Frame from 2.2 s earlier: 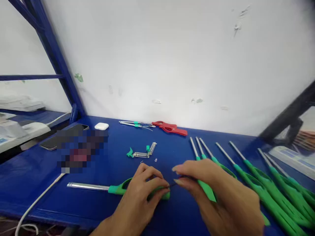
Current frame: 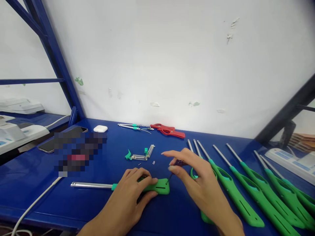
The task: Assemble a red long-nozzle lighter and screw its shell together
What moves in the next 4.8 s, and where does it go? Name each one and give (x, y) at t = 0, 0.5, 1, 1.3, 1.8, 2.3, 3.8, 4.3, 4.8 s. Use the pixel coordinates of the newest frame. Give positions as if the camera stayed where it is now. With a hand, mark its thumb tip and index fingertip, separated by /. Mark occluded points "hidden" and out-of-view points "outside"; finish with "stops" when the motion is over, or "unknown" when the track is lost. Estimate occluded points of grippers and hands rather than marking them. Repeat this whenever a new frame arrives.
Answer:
green long-nozzle lighter: (127, 186) (127, 186) (127, 187) (127, 187) (127, 187) (127, 187) hidden (191, 177) (200, 175)
small purple-handled screwdriver: (174, 168) (171, 170) (174, 169) (173, 170) (175, 168) (182, 154) (168, 161) stops
green long-nozzle lighter: (195, 174) (195, 174) (195, 174) (195, 174) (195, 174) (195, 174) (195, 174) (203, 177) (212, 177)
green long-nozzle lighter: (210, 172) (210, 172) (210, 172) (210, 172) (210, 172) (210, 172) (210, 172) (215, 181) (226, 182)
right hand: (170, 163)/(162, 154) (172, 164)/(160, 152) (171, 163)/(164, 163) (171, 164)/(160, 155) (169, 164)/(163, 160) (177, 153)/(173, 152) (239, 152)/(223, 170) (208, 150)/(202, 165) (212, 154)/(203, 155)

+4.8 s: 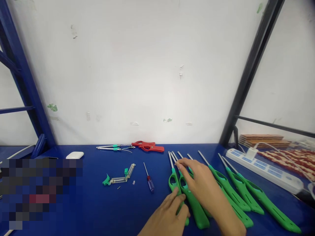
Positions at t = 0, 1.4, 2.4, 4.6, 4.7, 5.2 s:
red hollow lighter shell half: (151, 149) (150, 149) (134, 210) stops
red lighter shell cover: (152, 147) (151, 147) (135, 206) (158, 161) stops
metal nozzle with green collar and wires: (116, 149) (116, 149) (116, 149) (122, 138) (125, 133) (134, 135)
green long-nozzle lighter: (196, 187) hidden (193, 176) stops
right hand: (180, 163)/(175, 166) (152, 154)/(153, 148) (137, 217)/(142, 204) (122, 138)/(126, 139) (126, 134)/(129, 135) (135, 137)/(138, 139)

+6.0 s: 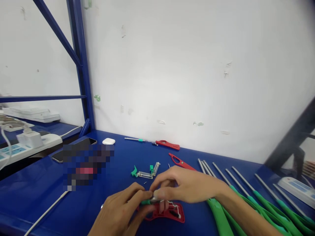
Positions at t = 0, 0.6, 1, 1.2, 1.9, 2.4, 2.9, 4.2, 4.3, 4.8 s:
red hollow lighter shell half: (165, 211) (165, 211) (157, 207) (157, 207) (157, 204) (158, 205) (158, 204) (159, 203) (159, 203) (164, 217)
metal nozzle with green collar and wires: (146, 201) (129, 195) (129, 196) (128, 197) (127, 201) (127, 201) (128, 203) (126, 206) (126, 206) (129, 211)
left hand: (149, 206)/(151, 201) (131, 194)/(138, 196) (130, 193)/(136, 196) (129, 195)/(137, 197) (132, 203)/(138, 197) (131, 200)/(138, 202) (132, 202)/(138, 202) (131, 203)/(130, 213) (132, 203)/(130, 211) (134, 214)/(141, 205)
right hand: (153, 202)/(149, 201) (160, 188)/(163, 195) (160, 212)/(163, 208) (161, 213)/(163, 208) (163, 212)/(167, 210) (162, 214)/(166, 214) (162, 211)/(166, 212) (164, 215)/(164, 211) (164, 216)/(165, 212) outside/(171, 229)

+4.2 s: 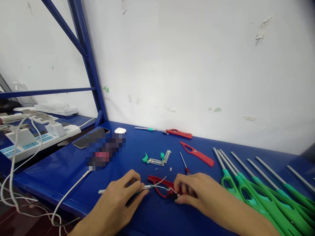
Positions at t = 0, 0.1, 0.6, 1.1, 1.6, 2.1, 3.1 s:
red hollow lighter shell half: (171, 188) (171, 188) (177, 201) (179, 205) (178, 203) (177, 206) (175, 203)
metal nozzle with green collar and wires: (139, 188) (139, 188) (142, 193) (144, 194) (144, 192) (144, 189) (142, 188)
left hand: (144, 186)/(143, 195) (144, 186)/(143, 193) (147, 195)/(153, 189) (146, 198)/(155, 195) (147, 195)/(157, 186) (147, 192)/(155, 188) (149, 192)/(157, 189)
right hand: (177, 199)/(177, 196) (177, 200)/(177, 197) (186, 220)/(185, 213) (189, 223)/(189, 218) (190, 216)/(191, 218) (192, 219)/(187, 219) (176, 231)/(188, 221)

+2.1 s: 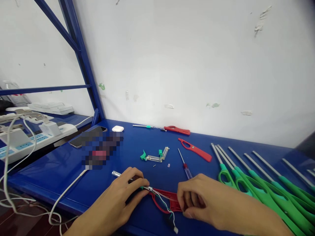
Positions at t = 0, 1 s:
right hand: (189, 213)/(185, 213) (173, 225)/(185, 215)

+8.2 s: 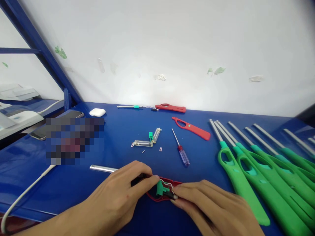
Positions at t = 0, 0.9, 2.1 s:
metal nozzle with green collar and wires: (132, 174) (128, 173) (124, 172)
left hand: (137, 181)/(161, 182) (154, 189)/(161, 184) (150, 191)/(159, 187)
right hand: (183, 199)/(174, 196) (182, 198)/(171, 192) (187, 192)/(171, 185)

